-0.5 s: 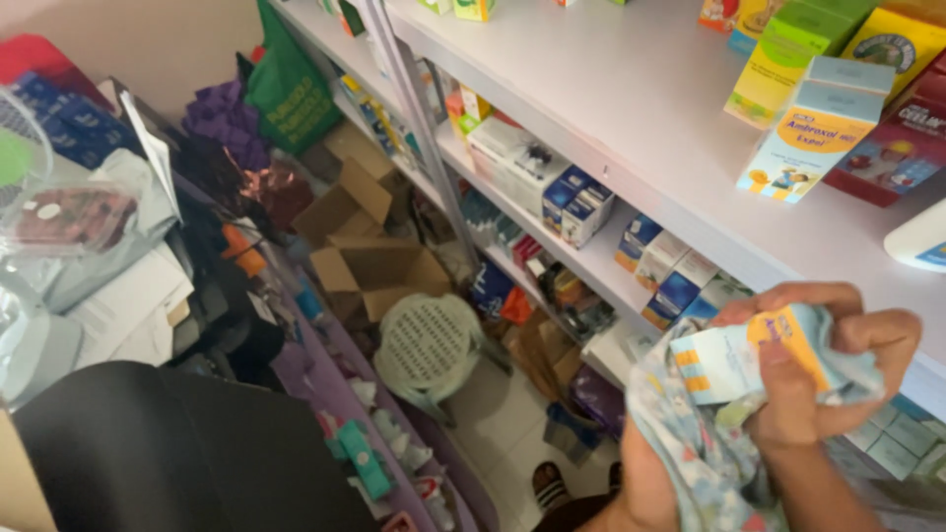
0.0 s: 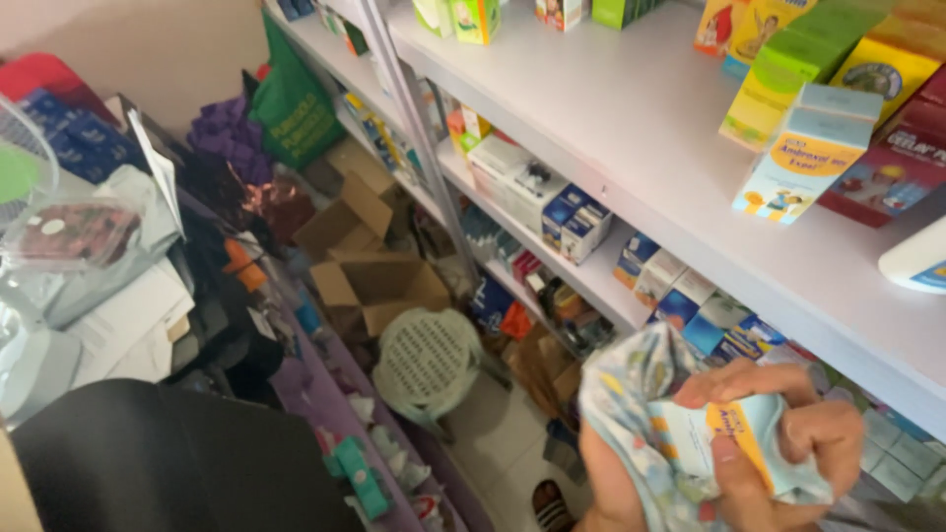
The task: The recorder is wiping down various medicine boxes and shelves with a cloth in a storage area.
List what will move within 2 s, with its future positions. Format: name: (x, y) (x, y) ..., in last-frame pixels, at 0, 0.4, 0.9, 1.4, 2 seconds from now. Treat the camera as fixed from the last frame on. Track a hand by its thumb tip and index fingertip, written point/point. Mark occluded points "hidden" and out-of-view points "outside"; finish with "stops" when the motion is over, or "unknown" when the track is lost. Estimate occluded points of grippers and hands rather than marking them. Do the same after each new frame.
light blue and orange Ambroxol medicine box: (720, 440) (729, 395) (675, 386) (624, 351) (649, 359)
pale floral cleaning cloth: (643, 414) (684, 465) (723, 432) (689, 364) (696, 338)
left hand: (615, 370)/(675, 336) (634, 380)/(677, 343) (647, 390)/(657, 356) (607, 360)/(604, 323) (638, 382)/(623, 324)
right hand: (744, 367)/(805, 379) (744, 385)/(800, 389) (763, 306)/(720, 318) (714, 402)/(717, 367) (690, 456)/(701, 350)

